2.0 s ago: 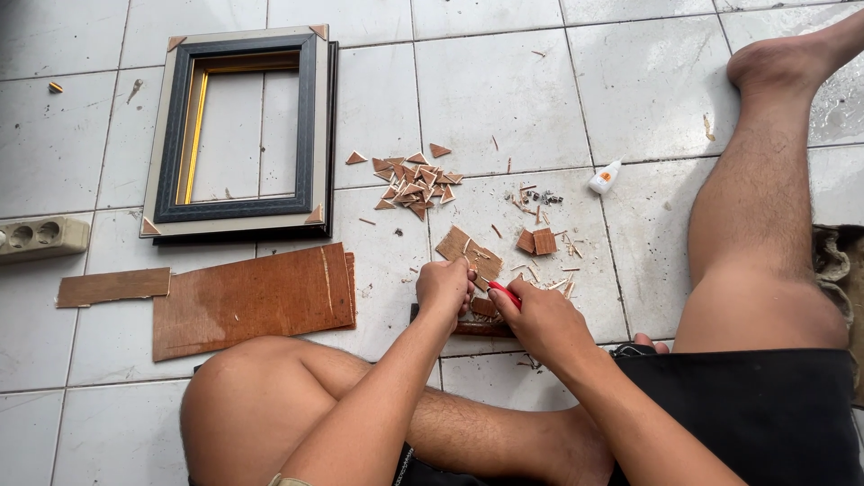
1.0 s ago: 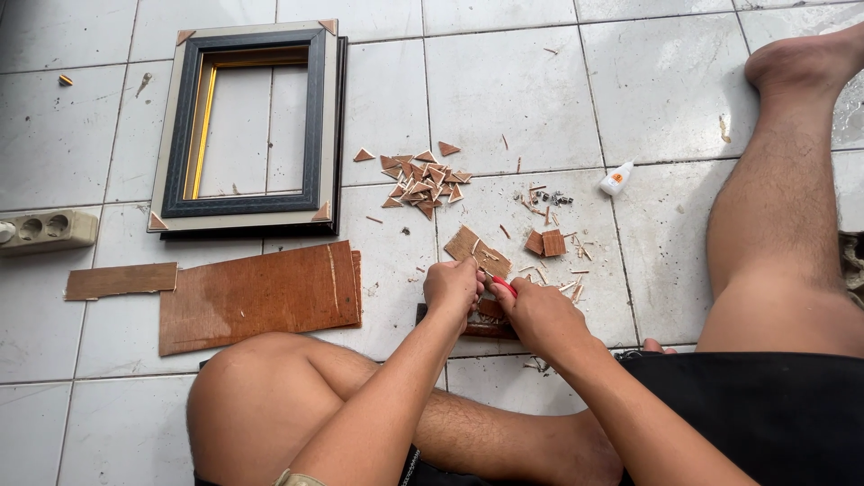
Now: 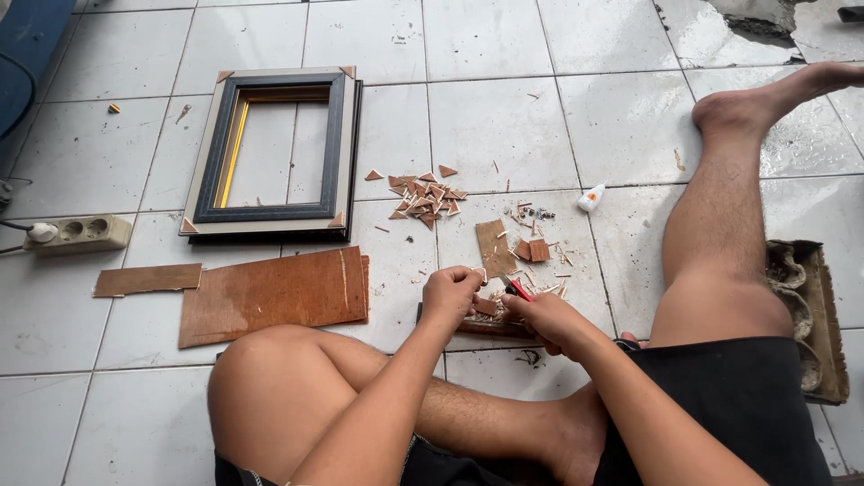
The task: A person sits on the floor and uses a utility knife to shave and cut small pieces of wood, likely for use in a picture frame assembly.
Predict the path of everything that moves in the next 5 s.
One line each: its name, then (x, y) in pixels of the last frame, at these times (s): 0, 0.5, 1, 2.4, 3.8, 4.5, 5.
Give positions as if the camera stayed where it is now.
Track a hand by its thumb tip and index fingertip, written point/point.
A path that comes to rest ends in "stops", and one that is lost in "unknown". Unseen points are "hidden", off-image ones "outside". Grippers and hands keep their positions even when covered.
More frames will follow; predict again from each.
red utility knife: (518, 289) (533, 273) (531, 263) (574, 238) (560, 238) (507, 255) (520, 255)
small flat plywood offcut: (494, 248) (493, 243) (479, 258) (489, 269) (487, 267) (478, 266) (485, 260)
small wooden triangle: (483, 277) (489, 274) (495, 272) hidden hidden (466, 250) (488, 276)
left hand: (479, 279)/(482, 289) (484, 300)/(481, 302) (495, 277)/(490, 292) (465, 277)/(478, 249) (465, 280)/(473, 260) (459, 252)/(463, 245) (491, 293)/(495, 284)
right hand: (507, 301)/(513, 323) (521, 284)/(525, 299) (516, 277)/(515, 283) (550, 246)/(548, 252) (531, 256)/(555, 245) (497, 276)/(502, 262) (514, 277)/(503, 258)

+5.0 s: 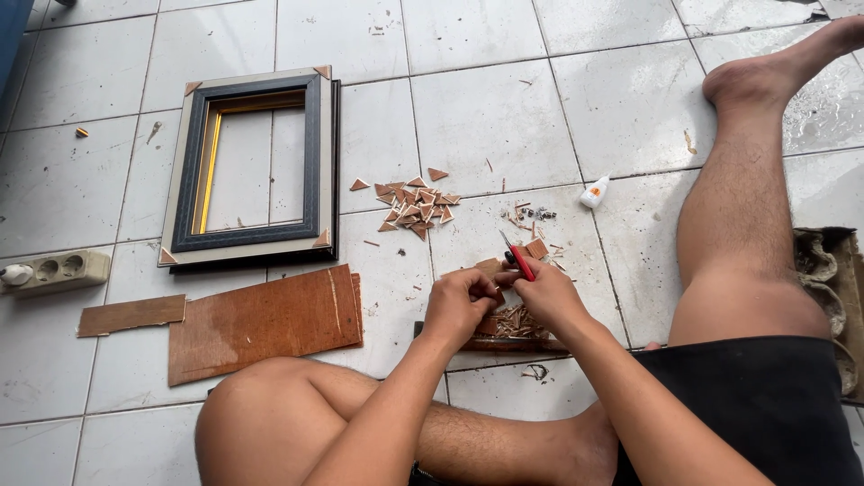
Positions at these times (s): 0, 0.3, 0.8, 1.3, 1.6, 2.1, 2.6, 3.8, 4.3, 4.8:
red utility knife: (521, 263) (522, 262) (521, 262) (518, 262) (519, 261) (499, 269) (489, 273) (490, 276) (497, 291) (510, 303)
small wooden triangle: (489, 288) (488, 277) hidden hidden hidden hidden hidden hidden (481, 269) (482, 274)
left hand: (493, 306)/(496, 296) (481, 284)/(484, 276) (475, 285)/(471, 276) (474, 276)/(483, 273) (478, 275)/(477, 276) (475, 277)/(471, 279) stops
right hand: (516, 288)/(503, 267) (515, 290)/(504, 264) (513, 288)/(506, 260) (509, 288)/(501, 263) (503, 271)/(506, 257) (501, 275)/(504, 305) (489, 274)/(500, 298) (489, 277)/(504, 303) (498, 295)/(515, 326) (512, 308)/(523, 340)

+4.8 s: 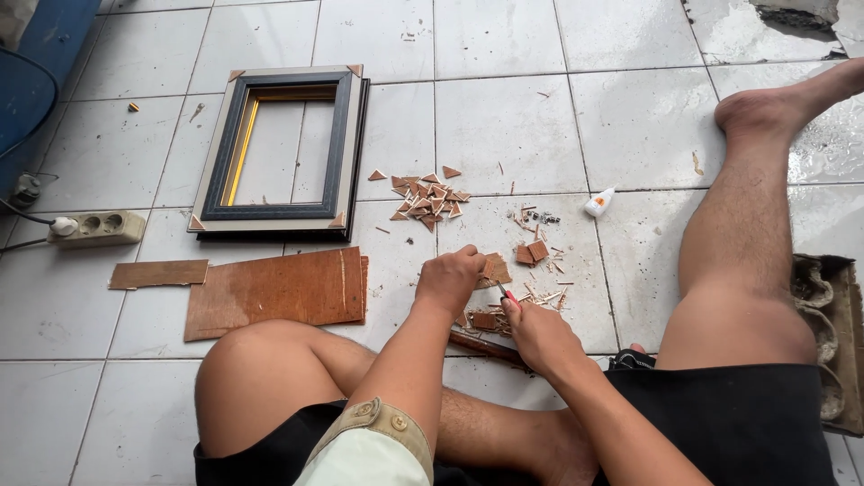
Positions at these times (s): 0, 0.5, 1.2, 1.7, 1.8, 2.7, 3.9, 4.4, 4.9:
red utility knife: (509, 296) (514, 289) (512, 287) (493, 266) (491, 266) (489, 268) (502, 299) (520, 282) (492, 277)
small flat plywood offcut: (493, 270) (494, 266) (488, 266) (488, 261) (488, 260) (488, 264) (491, 274) (476, 305) (476, 305)
small wooden triangle: (486, 269) hidden hidden hidden hidden hidden hidden (462, 261) (458, 279)
left hand: (477, 271)/(472, 273) (481, 269)/(485, 265) (474, 270)/(472, 273) (473, 267)/(469, 270) (473, 269)/(468, 271) (472, 269)/(467, 274) (469, 276)/(476, 273) (450, 258)/(457, 248) (456, 280)/(448, 280)
right hand: (510, 299)/(517, 332) (511, 292)/(523, 322) (509, 290)/(517, 323) (489, 265)/(495, 296) (486, 267)/(495, 296) (487, 269)/(496, 300) (509, 303)/(505, 333) (516, 291)/(509, 311) (486, 293)/(490, 270)

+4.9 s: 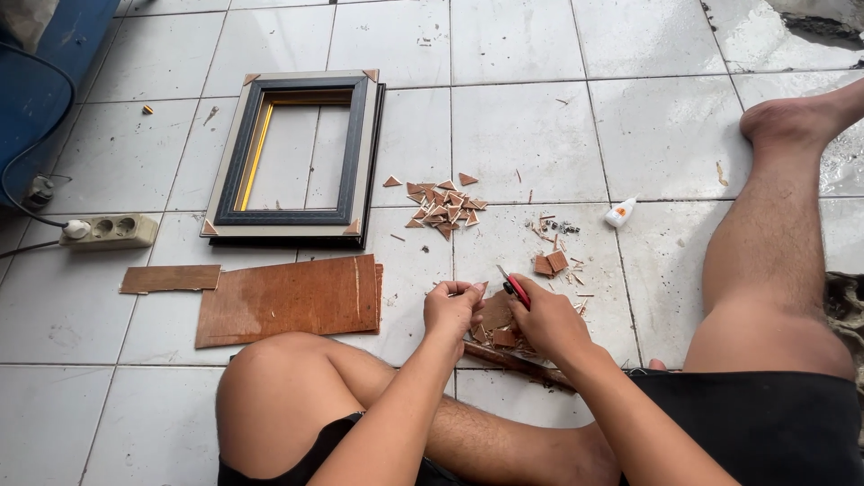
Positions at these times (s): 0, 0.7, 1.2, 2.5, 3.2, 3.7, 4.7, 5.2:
red utility knife: (517, 289) (541, 274) (535, 277) (533, 310) (534, 312) (534, 313) (525, 301) (539, 311)
small flat plywood offcut: (495, 312) (510, 282) (508, 278) (516, 284) stops
small wooden triangle: (481, 289) (492, 277) hidden (503, 287) stops
left hand: (479, 290)/(470, 290) (495, 270)/(484, 274) (495, 282)/(505, 300) stops
right hand: (511, 305)/(514, 281) (515, 288)/(522, 278) (523, 278)/(521, 286) (521, 305)/(531, 323) (523, 305)/(533, 323) (522, 305)/(533, 323) (519, 300)/(532, 315) (535, 316)/(547, 313)

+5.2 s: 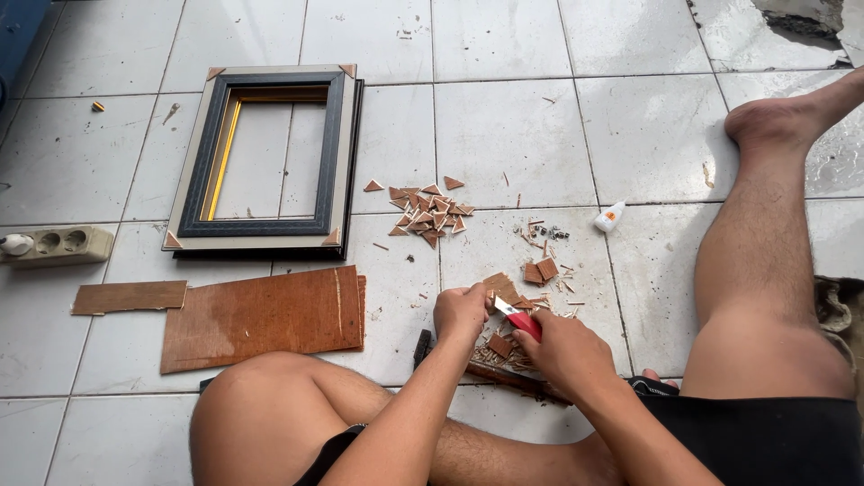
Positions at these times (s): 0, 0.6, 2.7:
red utility knife: (522, 321) (535, 354) (535, 354)
small white glue bottle: (609, 216) (617, 213) outside
right hand: (521, 334)/(532, 329) (609, 205)/(637, 201) outside

